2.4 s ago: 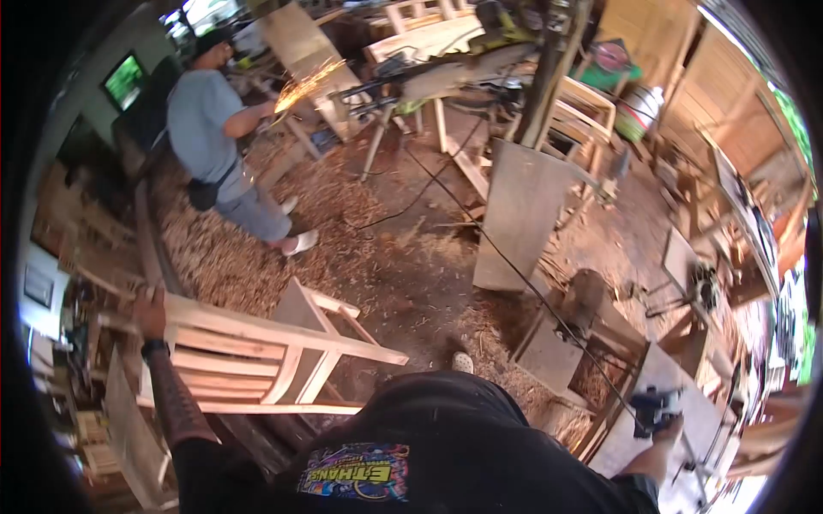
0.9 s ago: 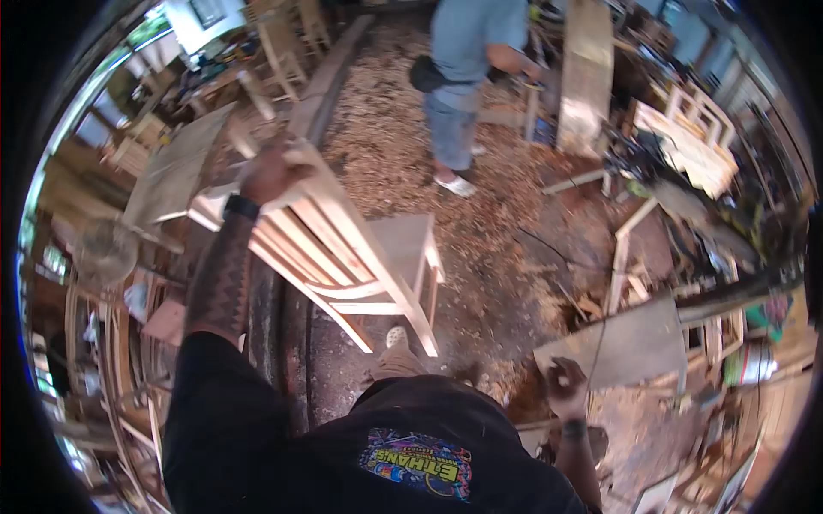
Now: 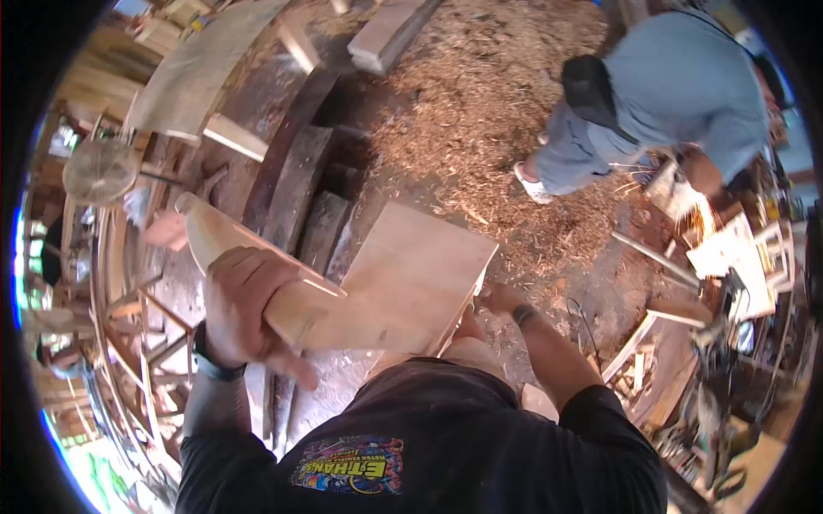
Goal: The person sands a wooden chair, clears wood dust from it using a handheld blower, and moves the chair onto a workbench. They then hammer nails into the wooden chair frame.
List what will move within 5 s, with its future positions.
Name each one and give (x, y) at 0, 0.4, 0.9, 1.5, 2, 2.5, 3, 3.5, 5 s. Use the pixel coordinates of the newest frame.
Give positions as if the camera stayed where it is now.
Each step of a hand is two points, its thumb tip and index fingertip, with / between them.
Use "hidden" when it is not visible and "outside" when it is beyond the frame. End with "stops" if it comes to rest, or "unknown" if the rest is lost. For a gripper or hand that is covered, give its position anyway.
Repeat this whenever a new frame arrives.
wooden slat-back chair: (360, 293) (369, 315) (358, 334) (304, 239) (229, 114) (228, 98) (207, 94) (205, 66) (185, 70)
left hand: (319, 392)/(286, 277) (182, 351)/(227, 293) (250, 392)/(247, 391) (241, 417)/(232, 396) (225, 311)/(234, 291) (274, 222)/(281, 214) (276, 141)/(271, 146) (277, 63)/(291, 55) outside
right hand: (477, 300)/(484, 294) (455, 232)/(465, 227) (431, 260)/(438, 255) (357, 91)/(374, 87) outside (152, 15)/(161, 5) (135, 41)/(132, 38) (292, 34)/(299, 33) (392, 19)/(398, 24)

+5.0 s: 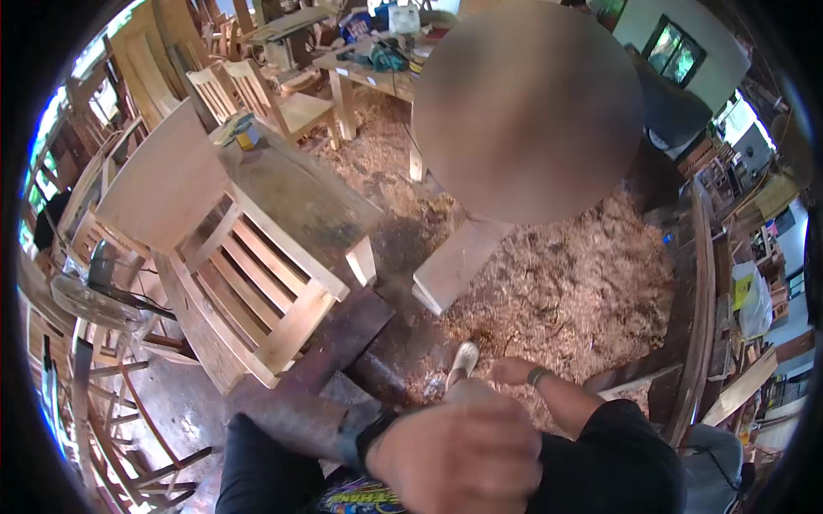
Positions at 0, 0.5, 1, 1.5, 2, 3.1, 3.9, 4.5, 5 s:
left hand: (490, 510)/(512, 493) (663, 253)/(660, 258) (558, 239)/(556, 232) (307, 216)/(302, 216) (187, 312)/(184, 314) (277, 255)/(276, 252) (336, 168)/(334, 168) stops
right hand: (490, 378)/(492, 374) (568, 369)/(574, 369) (531, 309)/(529, 308) (485, 231)/(485, 229) (321, 215)/(306, 201) (317, 212)/(306, 200) (440, 169)/(444, 167) (444, 85)/(450, 80) (452, 98)/(452, 97)

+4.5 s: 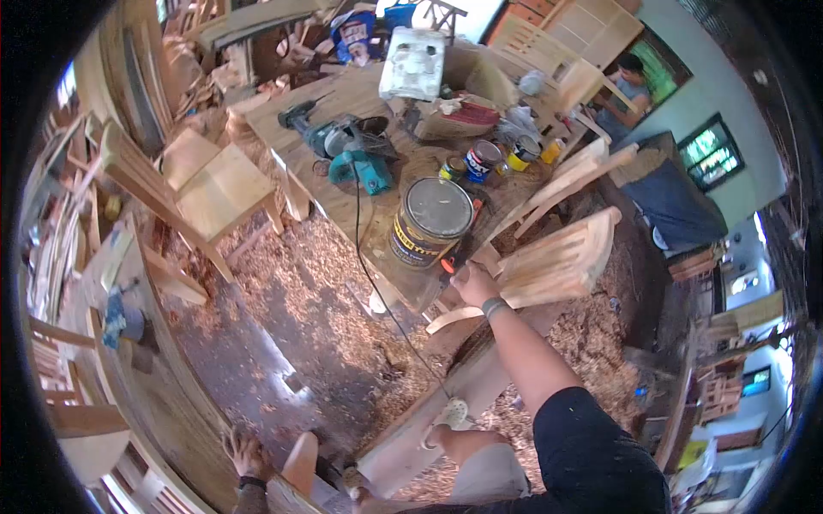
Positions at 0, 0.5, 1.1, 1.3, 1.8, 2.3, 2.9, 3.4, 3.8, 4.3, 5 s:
orange-handled claw hammer: (465, 234) (465, 234) (465, 234) (465, 234) (465, 234) (465, 234) (465, 234) (465, 234) (466, 226) (468, 295) (466, 421)
left hand: (261, 448)/(258, 445) (259, 447)/(253, 443) (286, 345)/(281, 343) (335, 229)/(331, 229) (367, 206)/(362, 207) (309, 153)/(303, 155) (305, 159)/(304, 157) (287, 157)/(285, 158) (258, 260)/(257, 260) unknown
right hand: (451, 279)/(465, 261) (457, 283)/(457, 270) (451, 229)/(464, 221) (449, 231)/(463, 222) (454, 236)/(472, 223) (457, 233)/(478, 221) stops

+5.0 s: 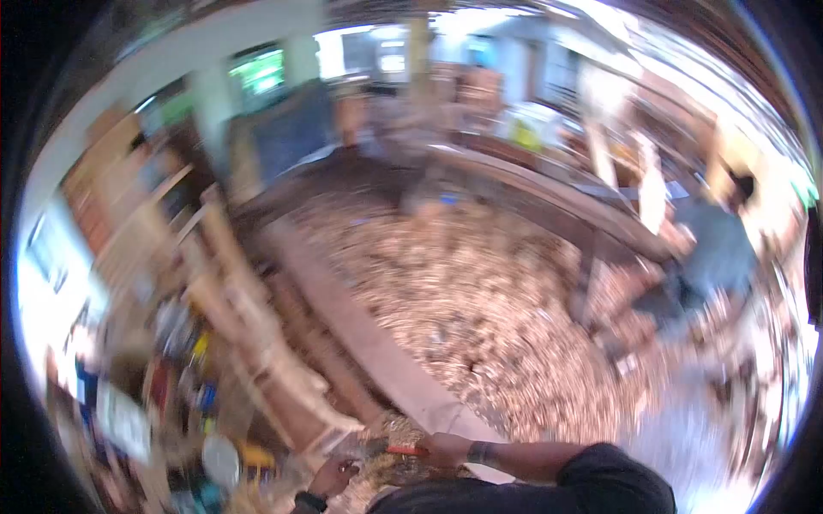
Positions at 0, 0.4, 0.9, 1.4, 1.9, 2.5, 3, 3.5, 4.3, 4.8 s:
orange-handled claw hammer: (409, 451) (505, 450) outside outside outside outside outside outside outside outside
small metal nail punch: hidden hidden hidden (528, 485) outside hidden hidden outside outside outside
left hand: (355, 468)/(358, 463) (414, 435)/(418, 438) (461, 435)/(455, 442) (528, 484)/(523, 484) outside outside outside outside outside outside
right hand: (422, 462)/(424, 454) (488, 462)/(493, 467) outside outside outside outside outside outside outside outside

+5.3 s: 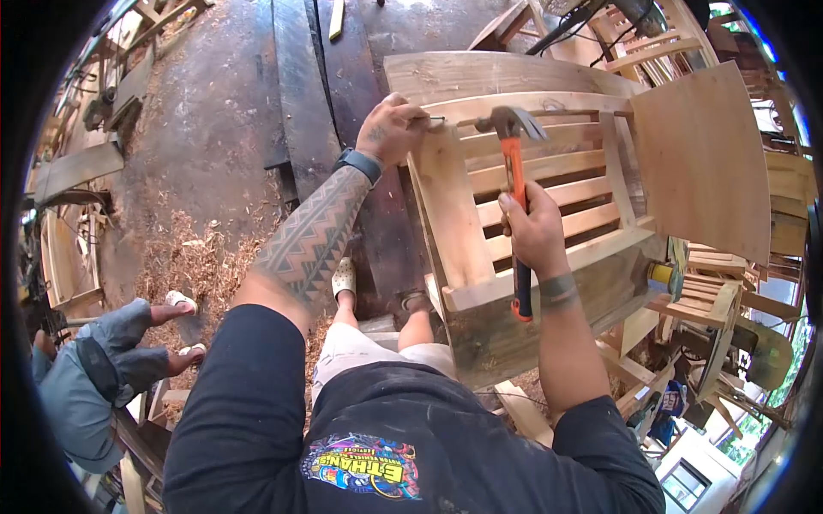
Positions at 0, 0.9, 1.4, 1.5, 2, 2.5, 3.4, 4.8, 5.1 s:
orange-handled claw hammer: (518, 193) (487, 164) (502, 160) (529, 148) (523, 186) (490, 184) (455, 168) (536, 208) (533, 355)
small metal nail punch: (433, 120) (432, 123) (433, 123) (435, 121) (414, 125) (406, 129) (407, 130) (409, 128) (446, 264)
left hand: (425, 120)/(424, 116) (425, 124)/(426, 122) (427, 125)/(426, 121) (428, 124)/(426, 119) (410, 129)/(406, 122) (400, 133)/(398, 126) (402, 131)/(401, 125) (405, 129)/(404, 124) (445, 253)/(443, 249)
right hand: (506, 199)/(505, 199) (482, 173)/(485, 162) (494, 170)/(496, 160) (513, 164)/(515, 152) (514, 200)/(516, 185) (481, 195)/(484, 180) (457, 176)/(462, 160) (517, 242)/(519, 221) (524, 368)/(529, 358)

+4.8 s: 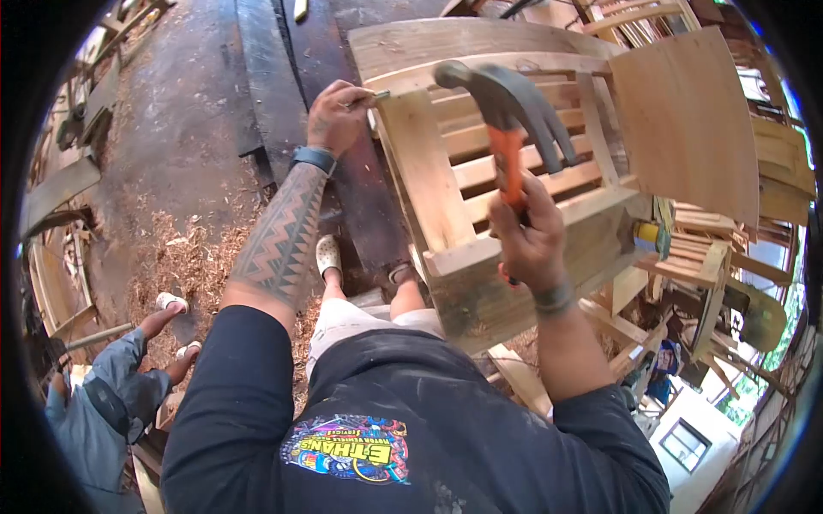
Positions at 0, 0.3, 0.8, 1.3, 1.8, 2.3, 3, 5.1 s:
wooden slat-back chair: (595, 128) (595, 128) (595, 128) (601, 132) (606, 135) (609, 139) (619, 141) (684, 240)
orange-handled claw hammer: (509, 167) (520, 318) (529, 336) (556, 300) (560, 301) (559, 302) (548, 294) (593, 353)
small metal nail punch: (375, 98) (424, 232) (468, 238) (500, 218) (502, 216) (499, 212) hidden hidden
left hand: (372, 99)/(370, 94) (422, 221)/(420, 216) (467, 240)/(466, 232) (494, 222)/(503, 210) (497, 221)/(503, 213) (495, 216)/(498, 205) (502, 211)/(502, 204) (517, 325)/(502, 331)
right hand: (492, 204)/(494, 182) (513, 332)/(516, 322) (512, 336)/(514, 337) (534, 293)/(530, 299) (533, 300)/(529, 299) (531, 299)/(528, 300) (525, 296)/(522, 295) (532, 342)/(529, 340)

